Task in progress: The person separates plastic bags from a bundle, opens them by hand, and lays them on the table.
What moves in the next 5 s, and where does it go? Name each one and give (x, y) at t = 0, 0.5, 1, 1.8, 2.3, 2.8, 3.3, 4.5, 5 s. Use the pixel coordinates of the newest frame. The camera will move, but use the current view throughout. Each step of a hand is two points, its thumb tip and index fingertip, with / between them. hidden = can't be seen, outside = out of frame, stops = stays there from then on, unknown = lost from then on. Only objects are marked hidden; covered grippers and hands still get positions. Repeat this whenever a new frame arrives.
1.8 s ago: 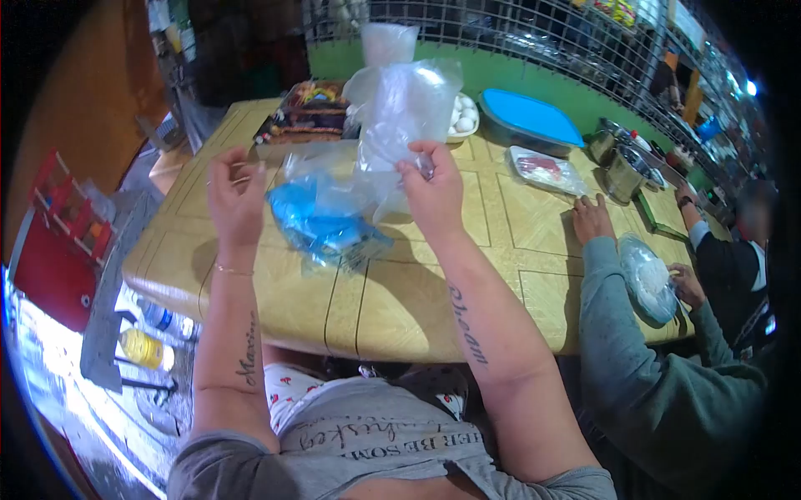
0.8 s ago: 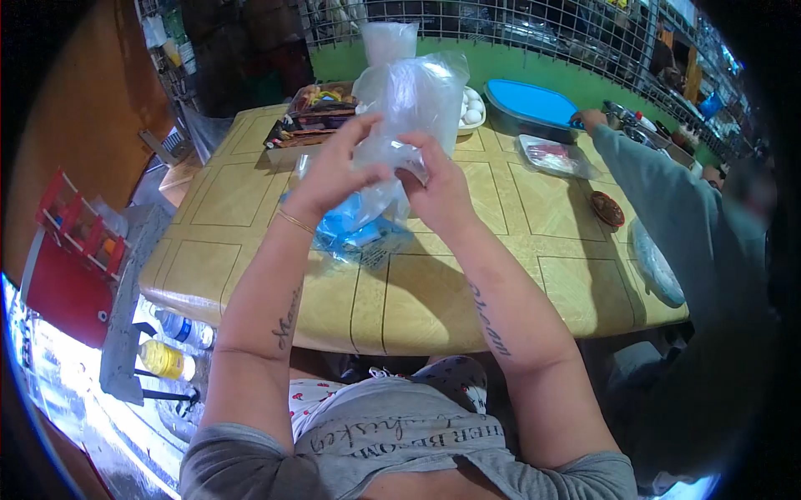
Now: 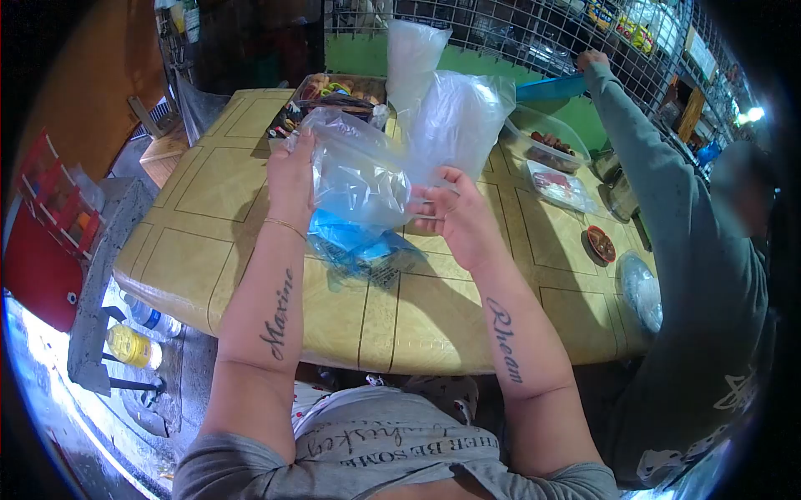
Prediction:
clear plastic bag: (359, 172) (413, 179) (431, 180) (440, 189) (439, 200) (428, 193) (430, 209) (411, 217) (415, 205)
left hand: (309, 130)/(315, 135) (318, 135)/(325, 136) (352, 158)/(351, 158) (346, 154)/(349, 157) (372, 168)/(375, 166) (383, 151)/(390, 156) (405, 200)/(400, 210) (406, 201)/(402, 202) (397, 193)/(390, 173)
right hand: (433, 189)/(433, 174) (481, 180)/(481, 174) (522, 174)/(517, 172) (508, 178)/(509, 179) (509, 182)/(511, 183) (457, 223)/(473, 213) (386, 225)/(403, 212) (414, 213)/(418, 214) (428, 213)/(431, 206)

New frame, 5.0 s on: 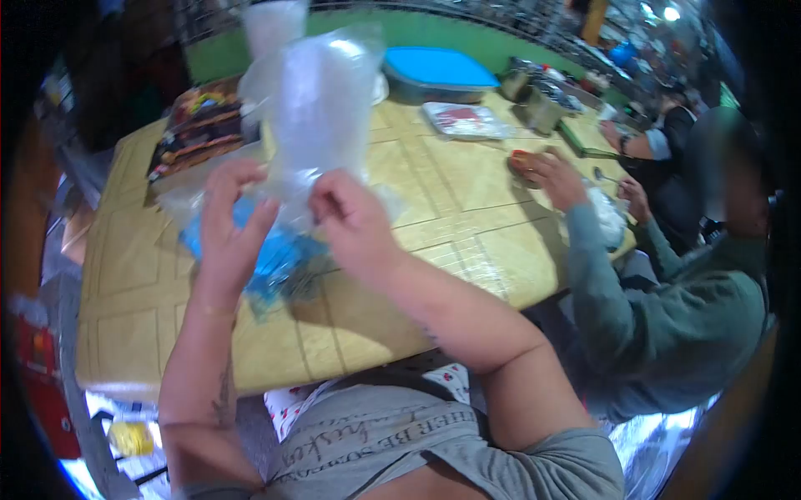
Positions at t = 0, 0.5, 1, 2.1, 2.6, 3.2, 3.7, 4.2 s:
clear plastic bag: (298, 206) (306, 209) hidden (293, 176) (321, 117) (313, 114) stops
clear plastic bag: (188, 203) (188, 203) (188, 203) (188, 203) (188, 203) (234, 212) (221, 212) (272, 208)
left hand: (274, 200)/(259, 181) (266, 199)/(295, 199) (289, 238)/(289, 216) (226, 151)/(240, 121) (289, 119)/(293, 113) (258, 204)/(244, 194) (269, 235)/(260, 225) (231, 232)/(226, 205)
right hand: (320, 205)/(318, 198) (318, 212)/(321, 204) (297, 273)/(256, 258) (439, 54)/(396, 26) (365, 115)/(366, 106) (398, 124)/(401, 116) (277, 215)/(269, 194) (367, 115)/(358, 120)

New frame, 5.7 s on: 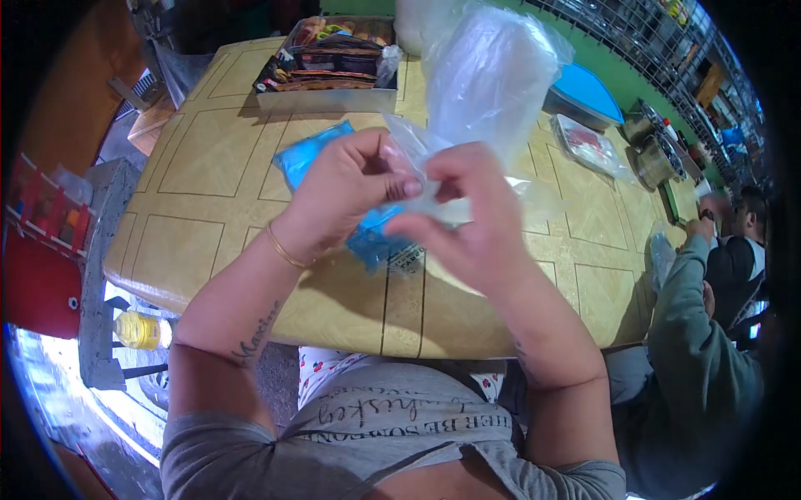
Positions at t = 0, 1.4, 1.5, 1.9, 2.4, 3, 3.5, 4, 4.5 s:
clear plastic bag: (432, 175) (547, 81) outside (506, 63) (501, 101) stops
blue plastic wrapper: (360, 219) (360, 219) (360, 219) (360, 219) (360, 219) (336, 178) (379, 184) (386, 160) (373, 109)
right hand: (409, 213)/(432, 176) (635, 20)/outside (632, 21)/(626, 7) (552, 119)/(541, 98) (533, 149)/(535, 141) (396, 221)/(394, 210) (404, 202)/(395, 185) (433, 179)/(428, 159) (664, 194)/(674, 177)

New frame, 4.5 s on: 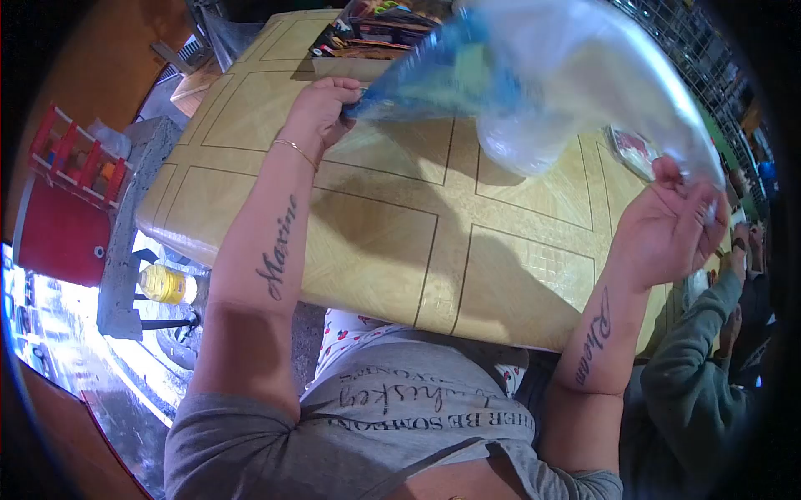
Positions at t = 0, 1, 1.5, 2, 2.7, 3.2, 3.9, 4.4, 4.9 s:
blue plastic wrapper: (432, 81) (398, 234) stops
white bundle of flat plastic bags: (613, 75) (427, 190) (483, 209) (483, 209) (483, 209) (426, 172) (455, 206) (433, 192) (431, 224)
left hand: (358, 93)/(355, 85) (293, 56)/(328, 53) (366, 53)/(407, 54) (364, 47)/(410, 45) (358, 47)/(402, 45) (379, 31)/(391, 40) (446, 182)/(449, 163) (431, 160)/(431, 143) (427, 183)/(419, 168)
right hand: (708, 196)/(719, 181) (440, 213)/(449, 189) (446, 216)/(462, 208) (448, 224)/(476, 212) (443, 230)/(479, 195) (438, 223)/(438, 185) (518, 149)/(526, 140) (467, 192)/(476, 184) (457, 202)/(462, 183)

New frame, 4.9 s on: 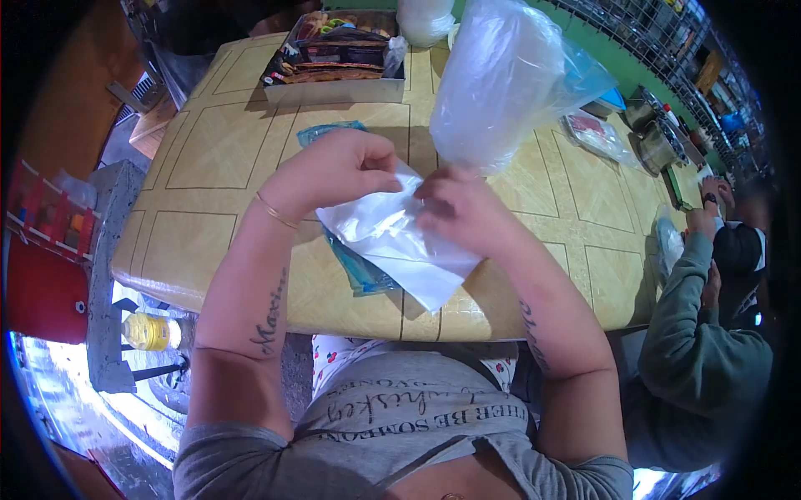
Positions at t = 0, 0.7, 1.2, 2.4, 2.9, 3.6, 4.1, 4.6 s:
clear plastic bag: hidden (396, 154) (446, 173) (432, 162) (380, 147) (398, 167) (404, 155) (417, 163)
left hand: (391, 201)/(381, 186) (354, 93)/(347, 92) (421, 172)/(414, 152) (442, 193)/(435, 178) (318, 89)/(316, 77) (334, 113)/(334, 95) (440, 220)/(437, 196) (447, 201)/(450, 189)
right hand: (422, 213)/(425, 193) (445, 181)/(452, 162) (465, 170)/(465, 154) (455, 181)/(460, 168) (484, 162)/(488, 148) (486, 160)/(493, 146) (441, 192)/(449, 171) (453, 190)/(455, 170)

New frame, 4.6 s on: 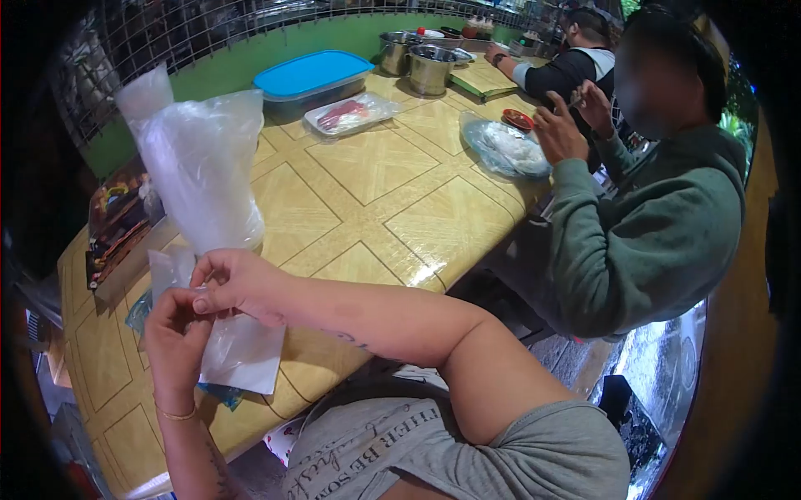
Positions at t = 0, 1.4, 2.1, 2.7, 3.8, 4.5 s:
clear plastic bag: (194, 287) (219, 384) (172, 206) (201, 184) (213, 175) (213, 175)
clear plastic bag: hidden hidden (163, 350) (196, 301) (102, 459) (97, 442)
left hand: (209, 311)/(202, 303) (213, 394)/(214, 383) (66, 283)/(91, 200) (183, 227)/(189, 208) unknown
right hand: (195, 308)/(197, 286) (245, 374)/(210, 342) (261, 75)/(243, 63) (244, 192)/(239, 185) (555, 234)/(599, 215) (398, 474)/outside

